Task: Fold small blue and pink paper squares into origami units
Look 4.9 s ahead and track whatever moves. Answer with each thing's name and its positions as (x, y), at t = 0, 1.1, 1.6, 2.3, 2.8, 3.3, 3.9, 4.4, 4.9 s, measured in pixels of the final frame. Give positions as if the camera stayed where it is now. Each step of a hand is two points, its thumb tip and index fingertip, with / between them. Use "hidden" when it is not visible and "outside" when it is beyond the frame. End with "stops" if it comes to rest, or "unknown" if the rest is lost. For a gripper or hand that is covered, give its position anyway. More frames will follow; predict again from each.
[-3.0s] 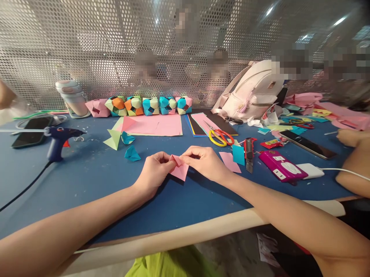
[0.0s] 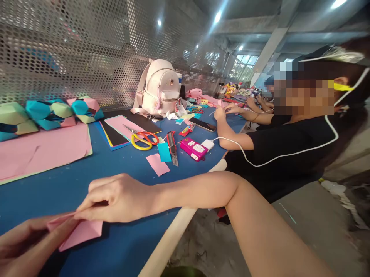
small pink folded paper: (78, 231) (62, 228) (71, 220) (82, 214) (70, 215) (68, 221) (65, 231) (62, 228) (65, 227)
right hand: (75, 206)/(79, 217) (81, 215)/(70, 222) (81, 202)/(67, 210) (83, 203)/(84, 209) (81, 203)/(82, 201) (78, 209)/(72, 212) (79, 208)/(66, 222) (72, 218)/(64, 225) (76, 211)/(69, 215)

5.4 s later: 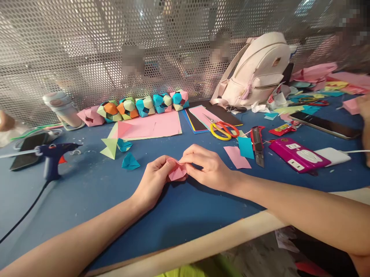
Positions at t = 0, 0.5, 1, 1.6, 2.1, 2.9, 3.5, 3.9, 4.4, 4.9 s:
left hand: (178, 160)/(181, 166) (182, 162)/(179, 171) (179, 161)/(180, 166) (175, 159)/(178, 160) (175, 159)/(179, 164) (182, 164)/(180, 164) (179, 161)/(180, 164) (179, 163)/(180, 165) (177, 160)/(172, 162) (181, 161)/(180, 162)
right hand: (186, 163)/(179, 167) (185, 157)/(184, 164) (179, 157)/(180, 162) (175, 163)/(182, 162) (178, 163)/(180, 164) (181, 163)/(185, 168) stops

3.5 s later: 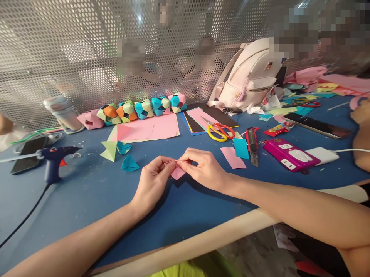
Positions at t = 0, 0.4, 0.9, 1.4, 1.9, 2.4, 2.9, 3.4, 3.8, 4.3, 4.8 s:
left hand: (177, 162)/(177, 165) (177, 165)/(177, 166) (175, 161)/(170, 163) (178, 163)/(178, 163) (176, 164)/(180, 162) (178, 160)/(182, 158) (177, 160)/(182, 160) (177, 161)/(180, 162) (176, 162)/(178, 170) (181, 164)/(179, 164) (178, 164)/(177, 166)

